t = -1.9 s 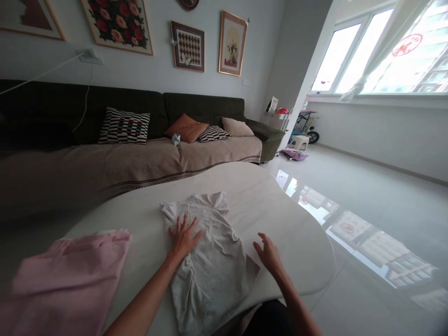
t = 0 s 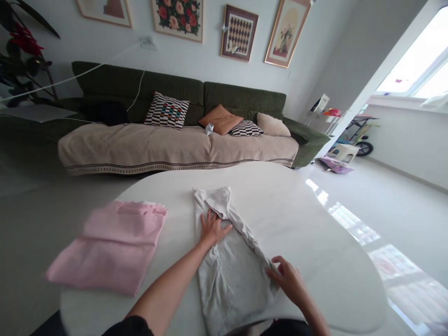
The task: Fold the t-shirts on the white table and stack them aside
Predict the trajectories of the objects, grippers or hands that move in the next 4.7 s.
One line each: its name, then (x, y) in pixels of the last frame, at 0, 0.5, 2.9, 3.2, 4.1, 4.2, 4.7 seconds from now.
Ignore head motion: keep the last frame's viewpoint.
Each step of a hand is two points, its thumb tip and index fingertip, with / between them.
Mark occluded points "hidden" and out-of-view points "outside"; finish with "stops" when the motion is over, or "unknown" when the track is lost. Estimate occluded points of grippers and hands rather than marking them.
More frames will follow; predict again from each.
light grey t-shirt with blue lettering: (231, 259) (226, 258) (225, 248) (224, 255) (221, 310) (223, 290) (223, 251)
left hand: (231, 225)/(225, 219) (215, 203)/(215, 199) (232, 212)/(225, 198) (234, 228)/(225, 210) outside (199, 313)/(202, 313) (201, 223)/(203, 220)
right hand: (271, 269)/(273, 266) (262, 305)/(245, 274) (253, 295)/(242, 277) (257, 333)/(240, 279) unknown

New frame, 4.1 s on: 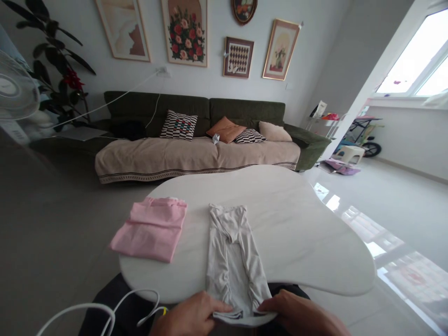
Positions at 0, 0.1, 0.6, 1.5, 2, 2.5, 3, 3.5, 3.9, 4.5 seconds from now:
light grey t-shirt with blue lettering: (234, 257) (233, 239) (232, 224) (229, 226) (236, 236) (250, 236) (244, 235) (245, 229) stops
left hand: (212, 318)/(234, 311) (220, 254)/(222, 257) (215, 212)/(216, 210) (218, 219)/(212, 209) (219, 230)/(224, 229) (241, 236)/(244, 226) (224, 237)/(222, 233) (226, 210)/(224, 209) (229, 208)/(226, 209) (235, 229)/(233, 217)

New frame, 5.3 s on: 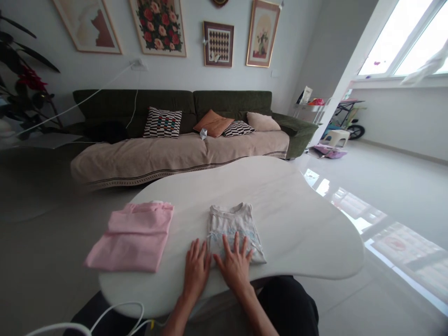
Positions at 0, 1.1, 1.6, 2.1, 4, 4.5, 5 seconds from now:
light grey t-shirt with blue lettering: (234, 233) (273, 179) (276, 183) stops
pink t-shirt: (134, 235) (134, 235) (134, 235) (136, 238) (243, 176) (228, 212) (229, 230)
right hand: (218, 253)/(226, 234) (269, 188)/(272, 182) unknown

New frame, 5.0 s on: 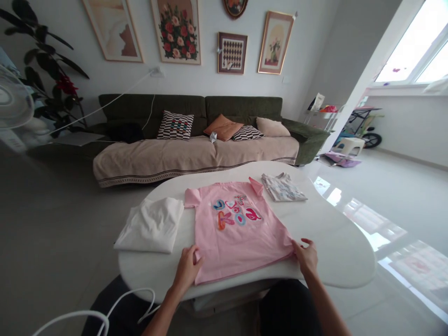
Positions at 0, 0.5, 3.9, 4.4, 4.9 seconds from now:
pink t-shirt: (237, 230) (237, 233) (248, 228) stops
left hand: (199, 258)/(200, 251) (206, 232)/(208, 225) (225, 181)/(225, 182) (208, 190)/(210, 186) (208, 191)/(209, 187)

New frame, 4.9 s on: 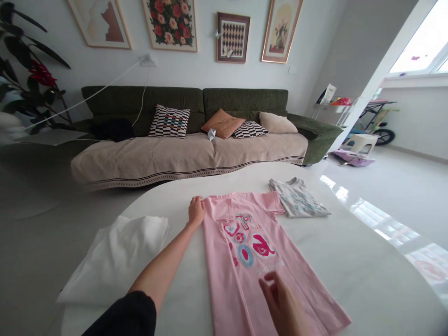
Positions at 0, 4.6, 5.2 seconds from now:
pink t-shirt: (255, 259) (226, 273) (226, 294)
right hand: (257, 279)/(260, 281) (215, 224)/(218, 211) outside/(249, 318)

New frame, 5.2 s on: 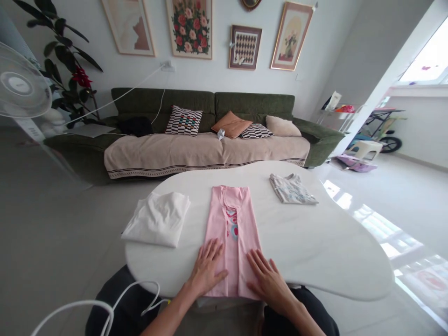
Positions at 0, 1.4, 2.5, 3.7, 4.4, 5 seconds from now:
pink t-shirt: (233, 240) (229, 230) (227, 230) (235, 233) (247, 250) (248, 249)
right hand: (251, 283)/(248, 254) (243, 205)/(240, 204) (240, 208)/(237, 203) (233, 258)/(228, 253) (269, 226)/(265, 219) (273, 230)/(275, 230)

